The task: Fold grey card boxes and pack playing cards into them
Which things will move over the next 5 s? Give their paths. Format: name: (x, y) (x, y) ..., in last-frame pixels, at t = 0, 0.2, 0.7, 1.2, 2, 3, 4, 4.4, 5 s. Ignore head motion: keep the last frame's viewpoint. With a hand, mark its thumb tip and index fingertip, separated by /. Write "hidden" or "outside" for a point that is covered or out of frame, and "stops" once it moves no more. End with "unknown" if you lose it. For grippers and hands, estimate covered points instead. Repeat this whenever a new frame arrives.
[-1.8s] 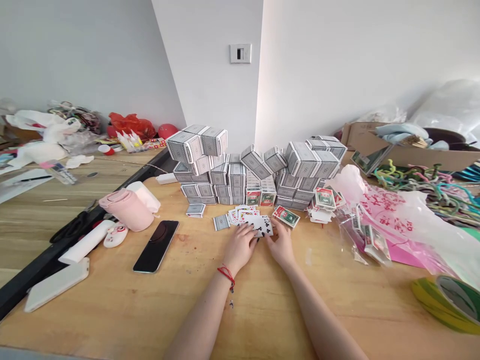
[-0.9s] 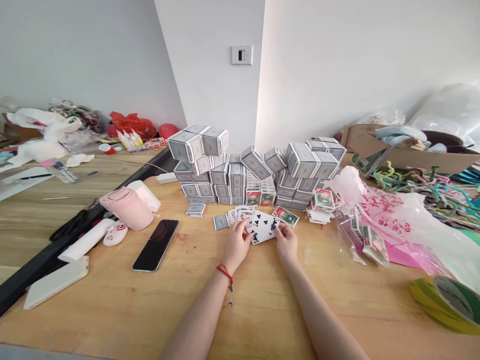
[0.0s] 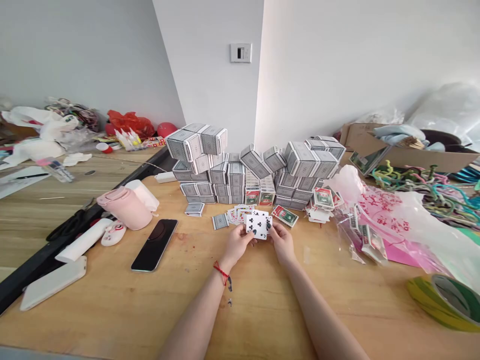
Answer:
club playing cards folded together: (258, 226) (253, 219) (256, 224) (257, 228) (257, 228) (257, 229) (258, 232) (258, 233) (258, 236)

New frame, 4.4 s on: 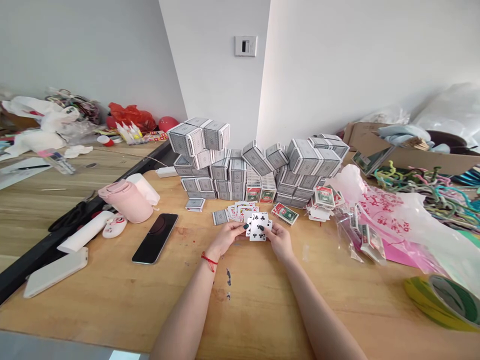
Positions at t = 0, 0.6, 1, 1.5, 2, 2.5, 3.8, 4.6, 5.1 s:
left hand: (248, 227)/(253, 227) (256, 231)/(255, 226) (255, 229)/(254, 229) (253, 229)/(249, 233) (249, 224)/(245, 235) (244, 222)/(243, 233) (257, 232)/(256, 240) (241, 224)/(244, 232) (243, 221)/(243, 232)
right hand: (263, 228)/(262, 224) (261, 230)/(262, 231) (261, 231)/(262, 232) (260, 231)/(262, 232) (256, 234)/(256, 230) (257, 231)/(251, 230) (264, 228)/(262, 242) (256, 237)/(252, 237) (260, 230)/(253, 234)

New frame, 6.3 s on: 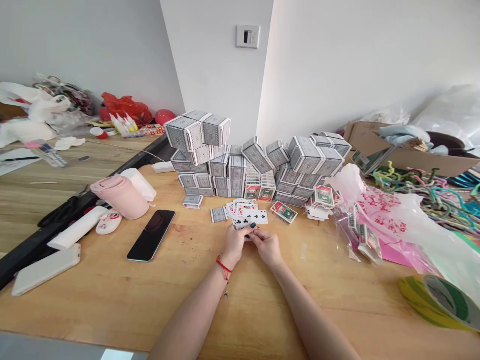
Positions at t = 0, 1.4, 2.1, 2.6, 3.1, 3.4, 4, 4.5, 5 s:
club playing cards folded together: (243, 224) (252, 227) (253, 228) (254, 228) (255, 231) (254, 232) (255, 236) stops
left hand: (256, 225)/(253, 222) (247, 223)/(246, 212) (247, 224)/(246, 213) (248, 224)/(249, 212) (250, 225)/(250, 214) (249, 224)/(250, 216) (248, 227)/(252, 223) (246, 227)/(252, 226) (248, 226)/(255, 228)
right hand: (250, 235)/(246, 238) (260, 232)/(260, 214) (259, 228)/(260, 215) (261, 227)/(261, 214) (262, 227)/(263, 221) (262, 228)/(264, 222) (261, 229)/(262, 224) (259, 228)/(259, 226) (261, 224)/(259, 227)

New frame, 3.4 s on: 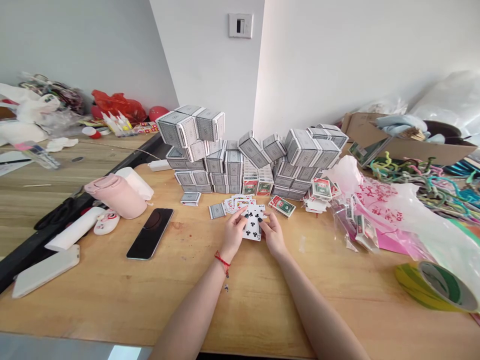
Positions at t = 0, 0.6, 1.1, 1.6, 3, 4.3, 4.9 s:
left hand: (247, 219)/(248, 211) (246, 222)/(250, 218) (244, 223)/(250, 222) (246, 222)/(253, 223) (252, 222)/(251, 231) (253, 222)/(249, 215) (254, 225)/(252, 226)
right hand: (260, 223)/(262, 217) (259, 224)/(260, 219) (257, 223)/(257, 221) (259, 219)/(257, 221) (254, 224)/(255, 226) (264, 219)/(263, 217) (265, 218)/(263, 218)

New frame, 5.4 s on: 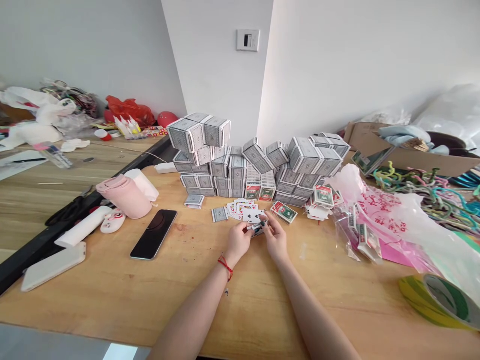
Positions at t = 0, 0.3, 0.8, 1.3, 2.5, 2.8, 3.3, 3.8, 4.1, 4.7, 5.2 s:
club playing cards folded together: (258, 228) (256, 229) (253, 237) (254, 238) (253, 229) (253, 231) (252, 234) stops
left hand: (252, 230)/(254, 232) (251, 225)/(251, 227) (250, 225)/(254, 226) (253, 225)/(256, 226) (248, 224)/(250, 220) (245, 225)/(247, 225) (244, 227)/(247, 226) (245, 227)/(248, 229) (249, 225)/(247, 228) (248, 225)/(248, 224) (251, 224)/(248, 224)
right hand: (264, 225)/(264, 217) (262, 225)/(261, 227) (256, 232)/(256, 233) (257, 230)/(256, 235) (261, 227)/(256, 222) (259, 228)/(255, 221) (259, 230)/(256, 226) (257, 230)/(258, 231) (259, 230)/(259, 231) (257, 231)/(256, 234) (255, 230)/(254, 234)

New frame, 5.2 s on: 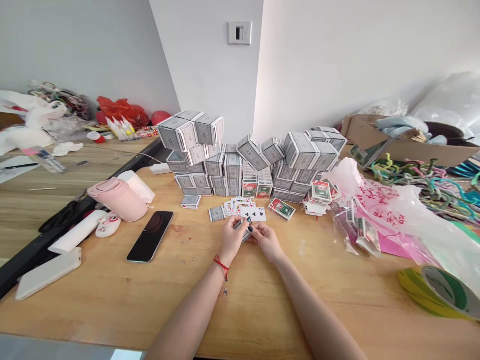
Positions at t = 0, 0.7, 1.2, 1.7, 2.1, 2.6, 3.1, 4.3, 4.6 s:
left hand: (248, 222)/(245, 223) (248, 222)/(247, 227) (249, 223)/(246, 228) (249, 222)/(245, 231) (244, 221)/(245, 230) (247, 223)/(249, 232) (246, 222)/(247, 231) (246, 221)/(244, 233) (243, 219)/(241, 228)
right hand: (252, 228)/(251, 232) (252, 230)/(252, 234) (250, 230)/(252, 235) (251, 228)/(250, 231) (250, 229)/(250, 233) (251, 229)/(253, 235) (258, 222)/(258, 228) (259, 222)/(258, 230) (256, 225)/(254, 233)

